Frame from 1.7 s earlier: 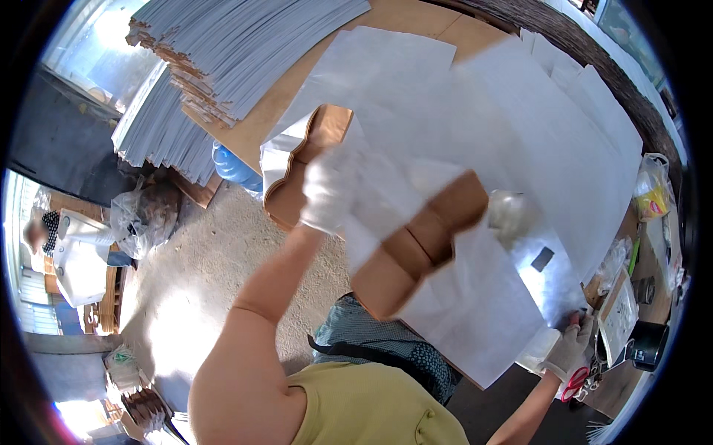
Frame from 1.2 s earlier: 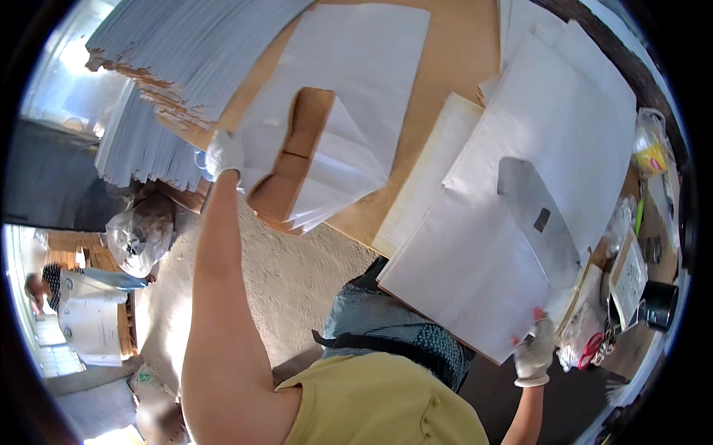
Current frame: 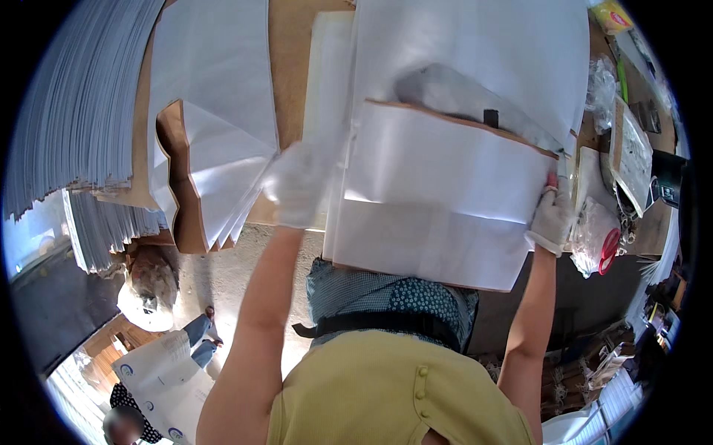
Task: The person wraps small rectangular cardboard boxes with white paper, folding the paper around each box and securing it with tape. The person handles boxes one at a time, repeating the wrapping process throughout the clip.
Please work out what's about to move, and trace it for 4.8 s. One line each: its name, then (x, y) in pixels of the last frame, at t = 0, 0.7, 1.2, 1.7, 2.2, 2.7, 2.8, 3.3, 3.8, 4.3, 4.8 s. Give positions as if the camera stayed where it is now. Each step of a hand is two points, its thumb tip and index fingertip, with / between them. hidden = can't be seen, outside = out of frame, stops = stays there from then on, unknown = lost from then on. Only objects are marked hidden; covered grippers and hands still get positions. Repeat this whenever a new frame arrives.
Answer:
white paper bag with brown lining: (459, 100) (460, 119) (460, 103) (457, 103) (457, 90) (460, 99) (464, 101) (480, 67) (489, 97) (479, 95) (466, 100)
left hand: (323, 141)/(320, 153) (359, 199)/(355, 192) (362, 145)/(345, 164) (355, 147)/(341, 162) (422, 173)/(414, 146) (422, 171)/(411, 141) (423, 172)/(411, 142) (442, 151)/(461, 120) (443, 268)/(449, 264) (478, 212)/(471, 192) (489, 191)/(477, 184)
right hand: (555, 186)/(554, 172) (542, 237)/(537, 224) (542, 183)/(542, 175) (538, 181)/(540, 171) (538, 168)/(548, 167) (478, 160)/(500, 131) (505, 166)/(527, 139) (544, 168)/(561, 149) (535, 213)/(540, 206) (535, 216)/(535, 208) (497, 236)/(511, 208)

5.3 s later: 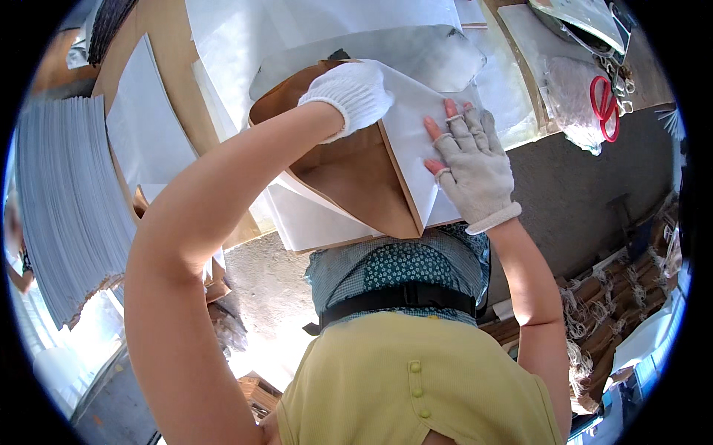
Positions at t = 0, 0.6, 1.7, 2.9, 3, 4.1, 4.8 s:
flat metal template plate: (356, 51) (356, 51) (356, 51) (356, 51) (356, 51) (451, 14) (373, 149)
white paper bag with brown lining: (340, 67) (339, 63) (318, 29) (332, 64) (333, 62) (329, 27) (344, 87)
left hand: (384, 101)/(360, 101) (388, 101)/(375, 100) (242, 136)/(272, 113) (350, 111)/(299, 77) (350, 120)/(302, 83) (332, 171)/(303, 138) (292, 193)/(288, 188)
right hand: (434, 161)/(433, 121) (419, 189)/(408, 148) (324, 161)/(317, 148) (392, 215)/(375, 209) (392, 202)/(376, 194) (561, 67)/(559, 50) (467, 115)/(475, 100)

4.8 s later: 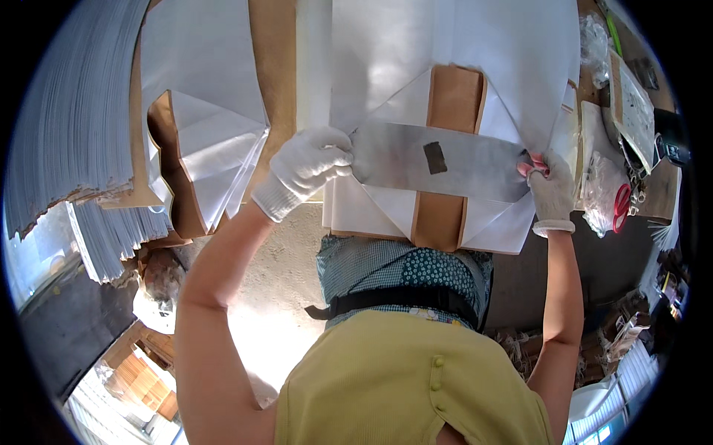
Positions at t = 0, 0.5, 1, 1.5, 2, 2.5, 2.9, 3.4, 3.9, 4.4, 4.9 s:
flat metal template plate: (438, 159) (434, 156) (435, 155) (435, 155) (435, 155) (436, 159) (436, 163) (480, 117) outside stops
white paper bag with brown lining: (446, 95) (440, 107) (444, 111) (436, 85) (438, 94) (440, 62) (444, 13) (383, 44) (220, 85) (204, 80) (204, 80)
stack of flat white paper bags: (362, 211) (362, 211) (362, 211) (362, 211) (362, 211) (362, 211) (362, 211) (362, 211) (362, 211) (447, 52) (484, 47)
left hand: (345, 168)/(347, 162) (389, 198)/(396, 186) (403, 184)/(404, 171) (409, 140)/(409, 112) (414, 175)/(431, 167) (431, 149)/(430, 126) (347, 150)/(343, 128) (269, 114)/(270, 106) (139, 164)/(146, 167) (289, 163)/(279, 138) (366, 108)/(359, 98)
right hand: (523, 166)/(532, 157) (515, 148)/(519, 137) (503, 203)/(509, 174) (492, 174)/(512, 109) (493, 178)/(493, 150) (445, 140)/(444, 112) (523, 169)/(530, 146) (571, 137)/(570, 123) (572, 153)/(578, 138) (518, 212)/(522, 207) (552, 173)/(551, 166)

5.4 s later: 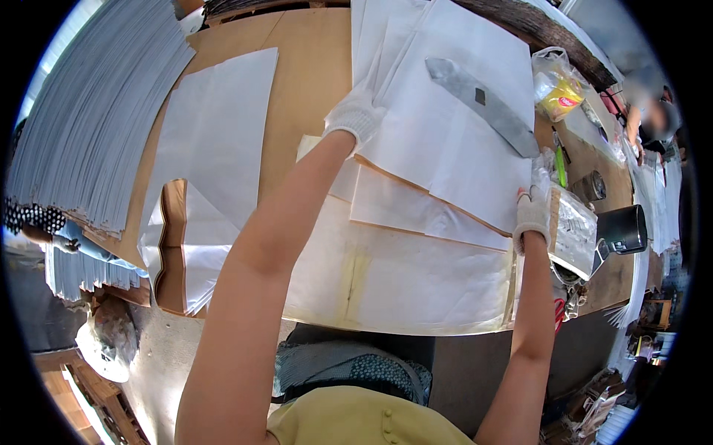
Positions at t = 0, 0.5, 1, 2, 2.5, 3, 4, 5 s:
flat metal template plate: (481, 100) (481, 100) (481, 100) (481, 100) (481, 100) (481, 100) (467, 129) (458, 122)
white paper bag with brown lining: (457, 117) (451, 110) (427, 177) (420, 181) (409, 186) (403, 187) (405, 183) (414, 181)
stack of flat white paper bags: (453, 128) (441, 118) (410, 201) (395, 212) (381, 214) (379, 215) (383, 209) (403, 200)
left hand: (381, 110)/(368, 89) (396, 102)/(378, 93) (333, 258)/(329, 239) (346, 242)/(324, 207) (328, 236)/(318, 225) (338, 228)/(313, 213) (336, 224)/(316, 216) (339, 242)/(310, 204)
right hand: (522, 188)/(527, 187) (520, 191)/(532, 182) (489, 293)/(499, 280) unknown

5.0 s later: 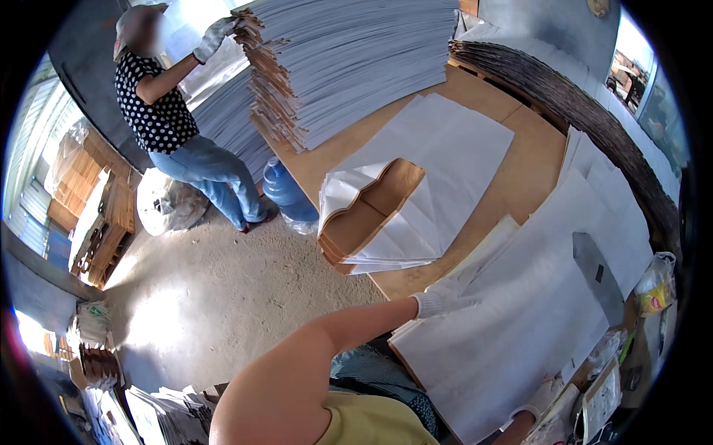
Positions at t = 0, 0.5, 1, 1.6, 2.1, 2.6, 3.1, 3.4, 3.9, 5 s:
white paper bag with brown lining: (533, 300) (527, 304) (528, 316) (519, 322) (518, 322) (526, 312) (524, 315) (522, 318) (546, 303) (517, 325)
stack of flat white paper bags: (530, 305) (523, 307) (512, 320) (429, 395) stops
left hand: (478, 302)/(476, 263) (462, 301)/(469, 269) (436, 309)/(451, 283) (411, 309)/(432, 318) (419, 307)/(436, 314) (461, 296)/(441, 301) (481, 327)/(491, 317) (481, 325)/(487, 310) (487, 344)/(514, 319) (446, 374)/(444, 361)
right hand: (552, 374)/(559, 370) (531, 387)/(542, 382) (496, 436)/(513, 423) (486, 442)/(489, 434) (520, 424)/(522, 417) (543, 383)/(535, 389) (538, 388)/(538, 391) (484, 330)/(508, 314) (532, 380)/(556, 372) (543, 381)/(544, 375)

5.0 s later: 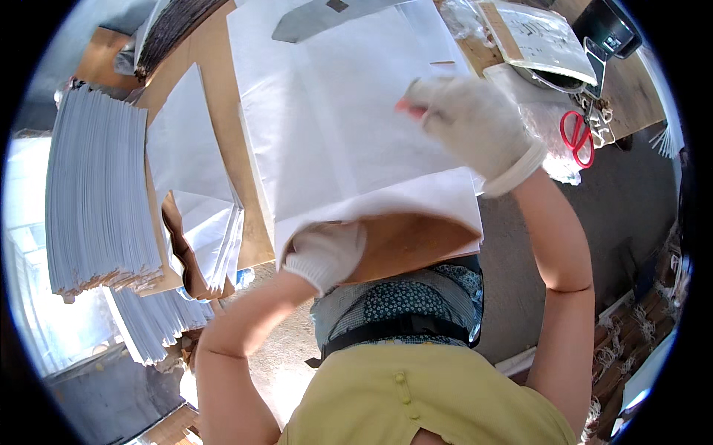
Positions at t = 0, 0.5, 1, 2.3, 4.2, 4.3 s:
white paper bag with brown lining: (351, 128) (361, 129) (356, 137) (354, 144) (334, 87) (333, 89)
left hand: (365, 235)/(351, 230) (416, 188)/(412, 182) (390, 137)/(381, 150) (247, 173)/(289, 165) (366, 185)/(336, 149) (364, 187)/(334, 151)
right hand: (420, 126)/(413, 122) (467, 182)/(464, 164) (430, 207)/(434, 165) (323, 214)/(316, 201) (422, 13)/outside (422, 16)/outside

